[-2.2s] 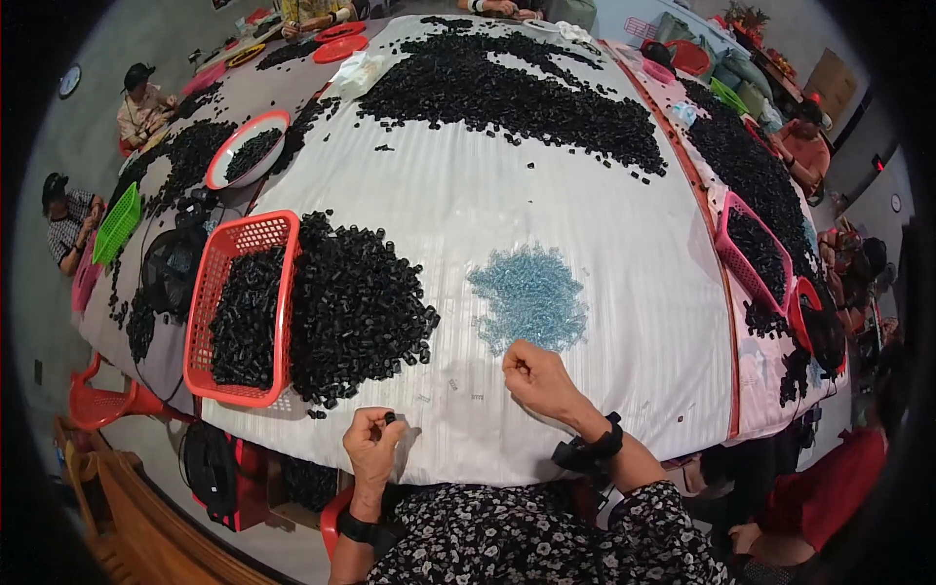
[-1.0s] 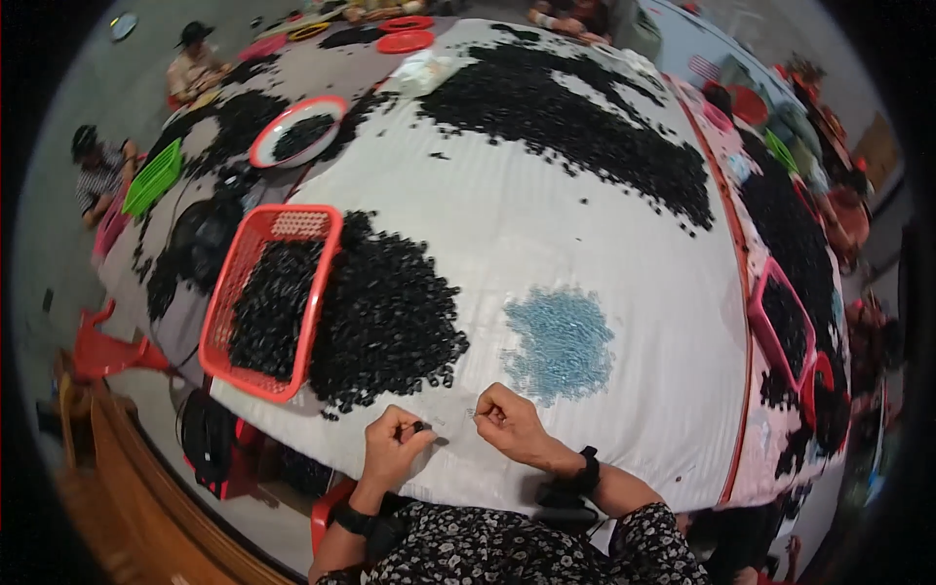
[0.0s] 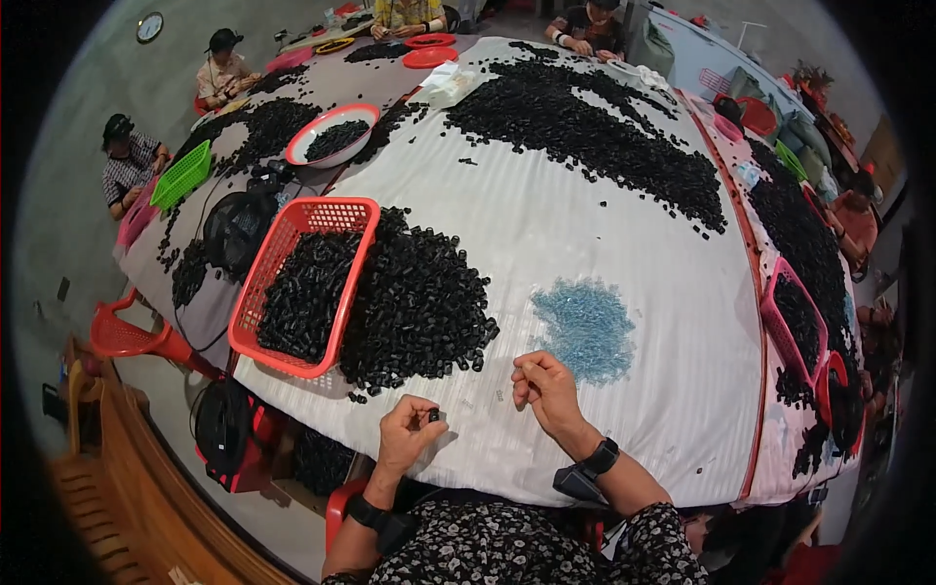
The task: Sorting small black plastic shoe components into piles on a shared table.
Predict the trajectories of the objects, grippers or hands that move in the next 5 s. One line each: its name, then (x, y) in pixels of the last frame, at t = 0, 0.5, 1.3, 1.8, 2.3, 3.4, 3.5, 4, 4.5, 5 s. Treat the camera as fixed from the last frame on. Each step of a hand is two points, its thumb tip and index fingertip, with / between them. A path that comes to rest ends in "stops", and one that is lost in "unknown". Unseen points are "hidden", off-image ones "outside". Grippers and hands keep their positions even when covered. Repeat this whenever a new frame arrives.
small black plastic cap: hidden hidden hidden hidden hidden (467, 376) (471, 382) (482, 394) (479, 403) (479, 417)
tiny translucent blue insert: (516, 367) hidden hidden hidden hidden (497, 370) (496, 377) (493, 392) (484, 398) hidden
left hand: (444, 423)/(434, 409) (376, 397)/(362, 379) (306, 332)/(284, 314) (426, 380)/(433, 370) (451, 364)/(457, 360) (465, 383)/(465, 374) (468, 389)/(468, 380) (480, 401)/(480, 393) (478, 408)/(478, 402) (478, 420)/(477, 416)
right hand: (526, 363)/(517, 364) (523, 372)/(517, 376) (511, 366)/(504, 361) (506, 360)/(496, 362) (501, 365)/(493, 367) (503, 370)/(500, 368) (502, 374)/(499, 370) (497, 387)/(496, 385) (490, 398)/(488, 396) (484, 414)/(492, 414)

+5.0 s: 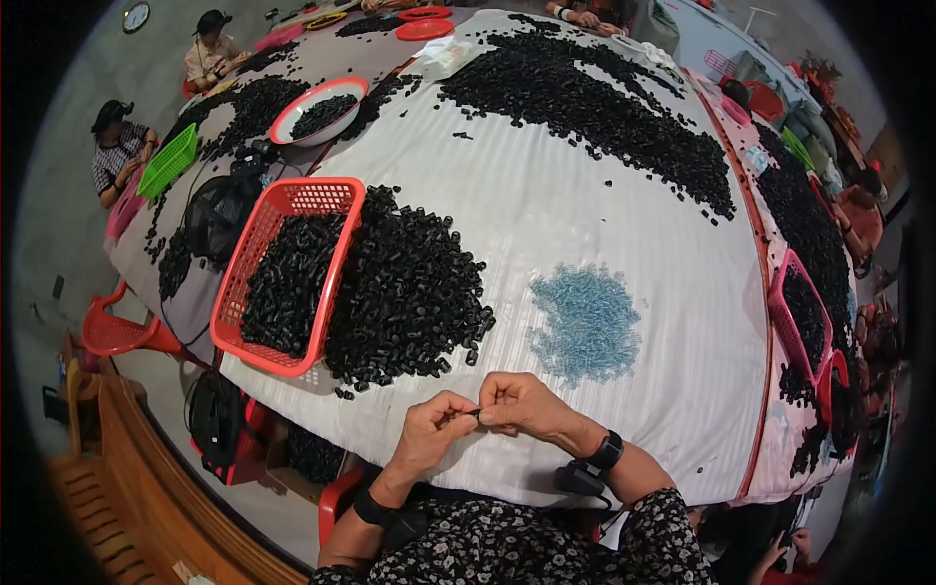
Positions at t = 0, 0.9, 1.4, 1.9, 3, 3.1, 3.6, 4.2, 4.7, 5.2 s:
small black plastic cap: (475, 415) (425, 418) (433, 420) (441, 420) (438, 420) (439, 419) (440, 420) (450, 421) stops
tiny translucent blue insert: hidden hidden hidden hidden (476, 382) (478, 383) (461, 407) (457, 414) hidden hidden
left hand: (474, 418)/(473, 413) (422, 421)/(425, 421) (427, 421)/(434, 419) (433, 420)/(439, 419) (432, 422)/(437, 417) (432, 421)/(438, 417) (433, 422)/(440, 418) (444, 425)/(449, 419) (453, 426)/(455, 420) (456, 425)/(453, 423)
right hand: (481, 414)/(489, 413) (468, 410)/(468, 401) (484, 408)/(486, 400) (490, 400)/(490, 389) (477, 384)/(489, 383) (480, 386)/(491, 386) (466, 414)/(466, 409) (464, 418)/(463, 410) (460, 433)/(460, 424) (459, 433)/(463, 425)

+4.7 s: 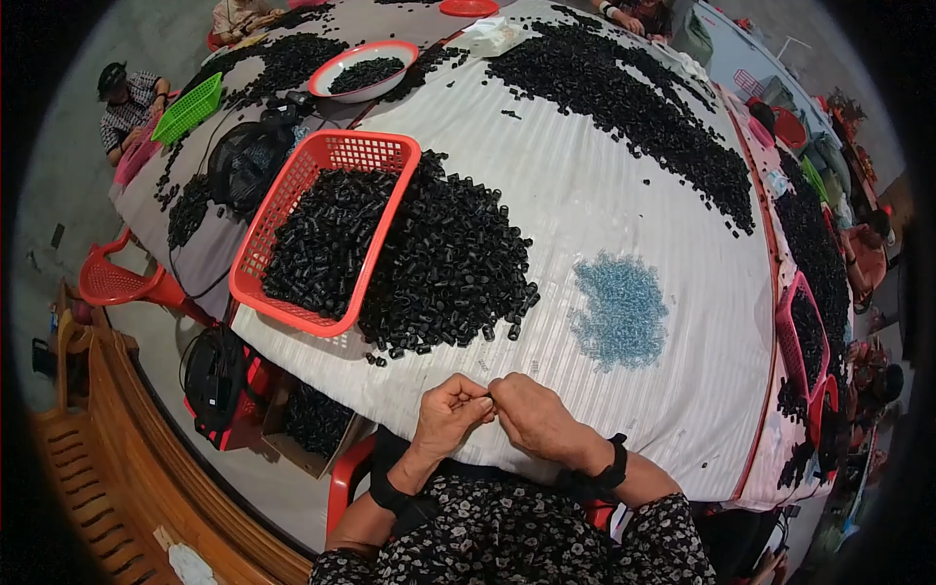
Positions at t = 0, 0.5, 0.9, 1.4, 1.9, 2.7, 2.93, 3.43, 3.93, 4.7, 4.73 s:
right hand: (495, 408)/(497, 398) (495, 407)/(501, 399) (487, 411)/(492, 394) (499, 390)/(496, 383) (502, 387)/(498, 382) (495, 406)/(494, 395) (492, 405)/(493, 394) (493, 407)/(497, 396) (493, 397)/(490, 385) (486, 410)/(484, 383) (485, 410)/(483, 383)

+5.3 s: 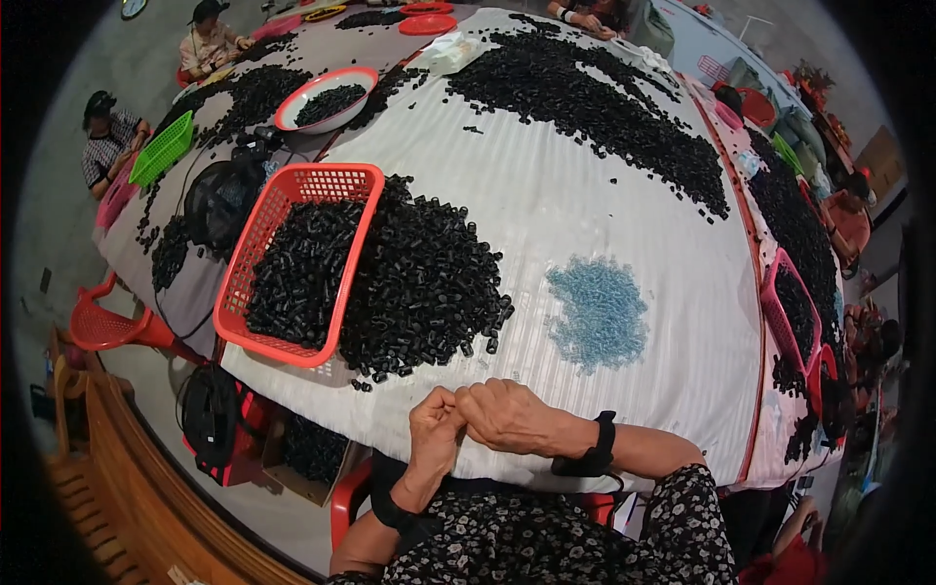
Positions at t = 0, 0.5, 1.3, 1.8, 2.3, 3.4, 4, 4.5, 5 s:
left hand: (468, 405)/(461, 410) (464, 402)/(465, 404) (471, 406)/(470, 406) (471, 409)/(465, 413) (472, 415)/(466, 418) (450, 400)/(457, 399) (287, 320)/(272, 303) (383, 395)/(385, 385) (413, 384)/(416, 371)
right hand: (475, 418)/(472, 396) (479, 406)/(471, 397) (478, 421)/(483, 406) (482, 419)/(475, 404) (475, 415)/(476, 396) (545, 385)/(549, 372) (520, 381)/(523, 373) (535, 368)/(529, 357) (529, 369)/(526, 361)

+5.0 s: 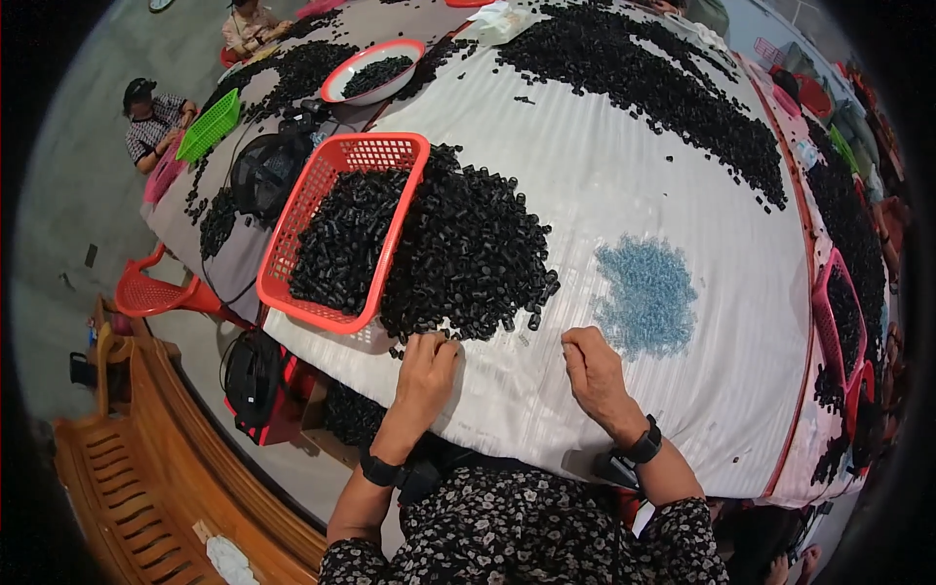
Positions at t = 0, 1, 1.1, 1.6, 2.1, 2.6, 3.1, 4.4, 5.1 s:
small black plastic cap: hidden hidden hidden (495, 379) (495, 381) (495, 381) (507, 396) (513, 430) (504, 403)
tiny translucent blue insert: hidden (564, 342) (544, 351) (512, 379) (506, 384) (512, 382) hidden hidden hidden
left hand: (452, 356)/(455, 343) (463, 362)/(456, 356) (464, 361)/(469, 358) (484, 380)/(493, 370) (494, 388)/(495, 372) (496, 384)/(498, 371) (504, 398)/(508, 389) (507, 432)/(515, 428) (496, 403)/(504, 400)
right hand: (570, 349)/(568, 340) (566, 348)/(568, 345) (548, 356)/(546, 350) (519, 377)/(517, 370) (514, 390)/(514, 382) (519, 386)/(516, 379) (517, 396)/(518, 390) (474, 352)/(480, 348) (552, 352)/(547, 345)

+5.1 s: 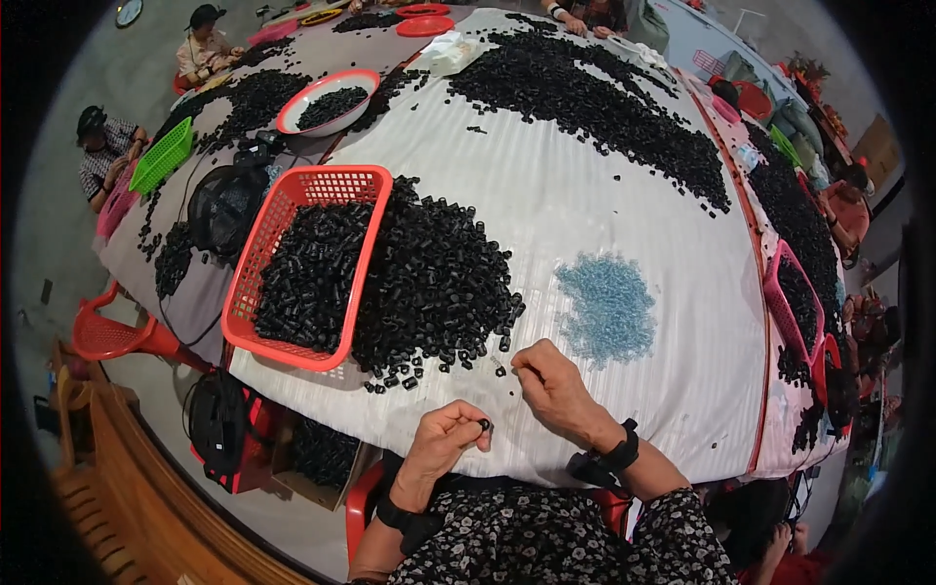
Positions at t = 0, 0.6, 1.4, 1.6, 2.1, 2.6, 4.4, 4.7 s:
small black plastic cap: (484, 424) (482, 426) (478, 424) (482, 420) (480, 402) (493, 394) hidden hidden
left hand: (476, 424)/(484, 420) (474, 426)/(483, 422) (472, 423)/(479, 422) (476, 420)/(482, 416) (475, 405)/(480, 397) (488, 400)/(488, 392) (482, 415)/(475, 419) (485, 408)/(478, 419)
right hand: (525, 369)/(519, 363) (538, 371)/(540, 367) (613, 341)/(615, 339) (681, 329)/(682, 326) (516, 380)/(501, 373) (504, 385)/(502, 382) (485, 426)/(485, 407) (487, 424)/(485, 407)

